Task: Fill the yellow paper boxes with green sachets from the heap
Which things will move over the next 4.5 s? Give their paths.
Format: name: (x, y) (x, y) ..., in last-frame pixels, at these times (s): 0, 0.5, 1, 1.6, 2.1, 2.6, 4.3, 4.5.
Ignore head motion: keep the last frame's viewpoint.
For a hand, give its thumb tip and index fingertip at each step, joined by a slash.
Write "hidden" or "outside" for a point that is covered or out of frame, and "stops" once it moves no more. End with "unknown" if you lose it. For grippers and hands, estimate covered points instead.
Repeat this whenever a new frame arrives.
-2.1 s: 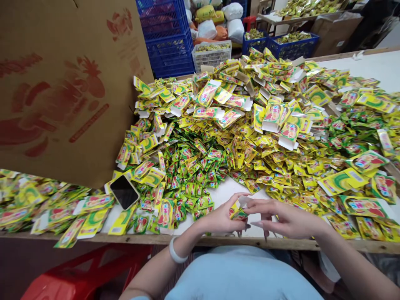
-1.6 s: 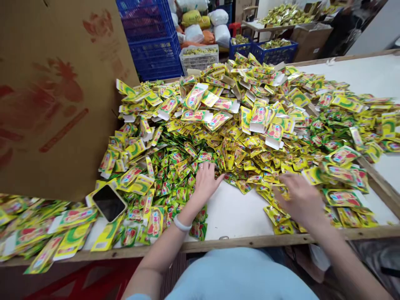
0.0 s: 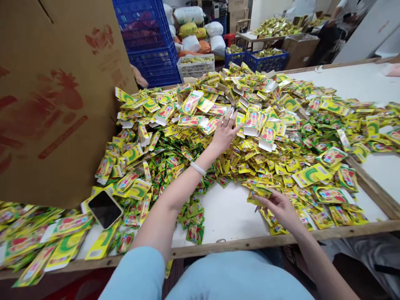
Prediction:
yellow paper box: (239, 123) (223, 189) (223, 209) (232, 216) (260, 209) hidden hidden hidden
bunch of yellow and green sachets: (258, 197) (242, 195) (233, 189) hidden hidden hidden hidden hidden
bunch of yellow and green sachets: hidden hidden hidden hidden hidden hidden (237, 178) (219, 194)
left hand: (234, 133)/(241, 131) (226, 189)/(228, 182) (241, 226)/(232, 214) (246, 242)/(241, 224) (274, 237)/(272, 197) (227, 166)/(234, 160) (223, 215)/(216, 212) (235, 223)/(226, 220)
right hand: (257, 197)/(254, 193) (236, 202)/(231, 194) (239, 195)/(235, 191) (245, 212)/(242, 219) (274, 215)/(270, 222) (248, 181)/(244, 177) (232, 185)/(231, 183) (219, 192)/(218, 192)

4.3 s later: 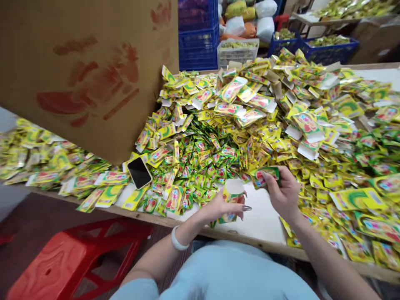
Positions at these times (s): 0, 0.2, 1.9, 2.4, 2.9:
yellow paper box: (231, 203) (237, 208) hidden hidden hidden
bunch of yellow and green sachets: (267, 176) (248, 186) hidden hidden hidden
yellow paper box: (174, 200) (174, 200) (174, 200) (176, 203) (221, 193)
bunch of yellow and green sachets: hidden hidden (226, 190) (242, 203) (243, 200)
left hand: (249, 208)/(239, 203) (260, 218)/(248, 213) (221, 185)/(227, 190) (182, 205)/(165, 196) (237, 200)/(229, 179)
right hand: (260, 182)/(259, 179) (248, 184)/(246, 184) (230, 191)/(232, 196) (243, 206)/(242, 203) (249, 197)/(244, 196)

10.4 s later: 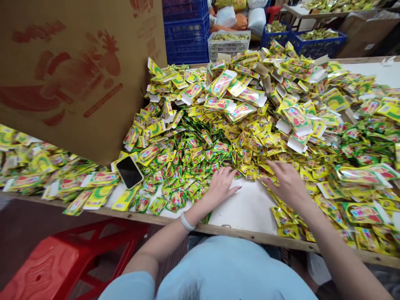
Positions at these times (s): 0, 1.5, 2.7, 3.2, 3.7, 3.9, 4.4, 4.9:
yellow paper box: (148, 155) (151, 156) (242, 210) (272, 223) hidden hidden hidden hidden
bunch of yellow and green sachets: hidden (235, 183) (235, 183) (235, 183) (235, 183) (232, 190) (210, 185) (239, 199)
left hand: (238, 185)/(236, 173) (157, 159)/(150, 152) (250, 228)/(252, 196) (285, 249)/(282, 197) (214, 176)/(220, 173) (205, 176)/(206, 185) (206, 186)/(208, 190) (150, 157)/(146, 152)
right hand: (273, 177)/(271, 171) (260, 204)/(248, 202) (250, 206)/(251, 212) (275, 227)/(274, 239) (243, 184)/(245, 178) (230, 184)/(236, 186) (212, 186)/(214, 177) (244, 199)/(241, 202)

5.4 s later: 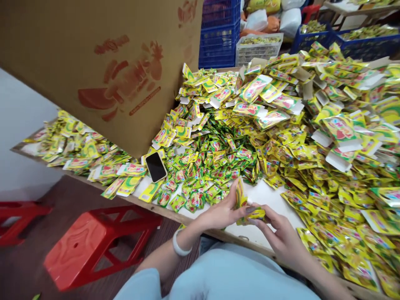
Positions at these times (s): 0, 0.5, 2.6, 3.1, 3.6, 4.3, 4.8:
yellow paper box: (240, 196) (244, 214) hidden hidden hidden hidden hidden
bunch of yellow and green sachets: (255, 213) (256, 187) hidden hidden hidden hidden hidden
yellow paper box: hidden hidden hidden (252, 202) (266, 205) (266, 213) (286, 224)
bunch of yellow and green sachets: hidden hidden (270, 204) (287, 218) (308, 188) (284, 201) hidden
left hand: (253, 211)/(249, 188) (260, 222)/(251, 219) (263, 201)/(266, 188) (257, 209)/(245, 196) (281, 230)/(272, 219) (272, 239)/(272, 224) (290, 258)/(285, 202)
right hand: (252, 221)/(245, 209) (265, 191)/(264, 189) (276, 209)/(271, 201) (289, 217)/(284, 221) (304, 190)/(301, 190) (287, 206)/(285, 207) (307, 225)/(298, 236)

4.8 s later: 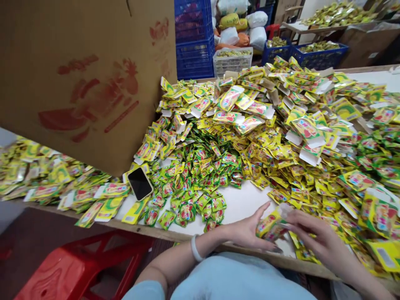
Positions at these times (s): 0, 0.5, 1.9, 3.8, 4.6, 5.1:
yellow paper box: hidden hidden hidden (230, 196) (262, 224) hidden
bunch of yellow and green sachets: hidden hidden (253, 198) (245, 183) hidden hidden
left hand: (280, 260)/(271, 203) (219, 150)/(217, 144) (229, 190)/(229, 183) (246, 209)/(240, 196) (272, 260)/(272, 216) (223, 173)/(220, 169)
right hand: (288, 224)/(284, 235) (268, 156)/(273, 142) (258, 196)/(256, 190) (255, 190)/(248, 185) (268, 238)/(260, 237) (260, 186)/(259, 177)

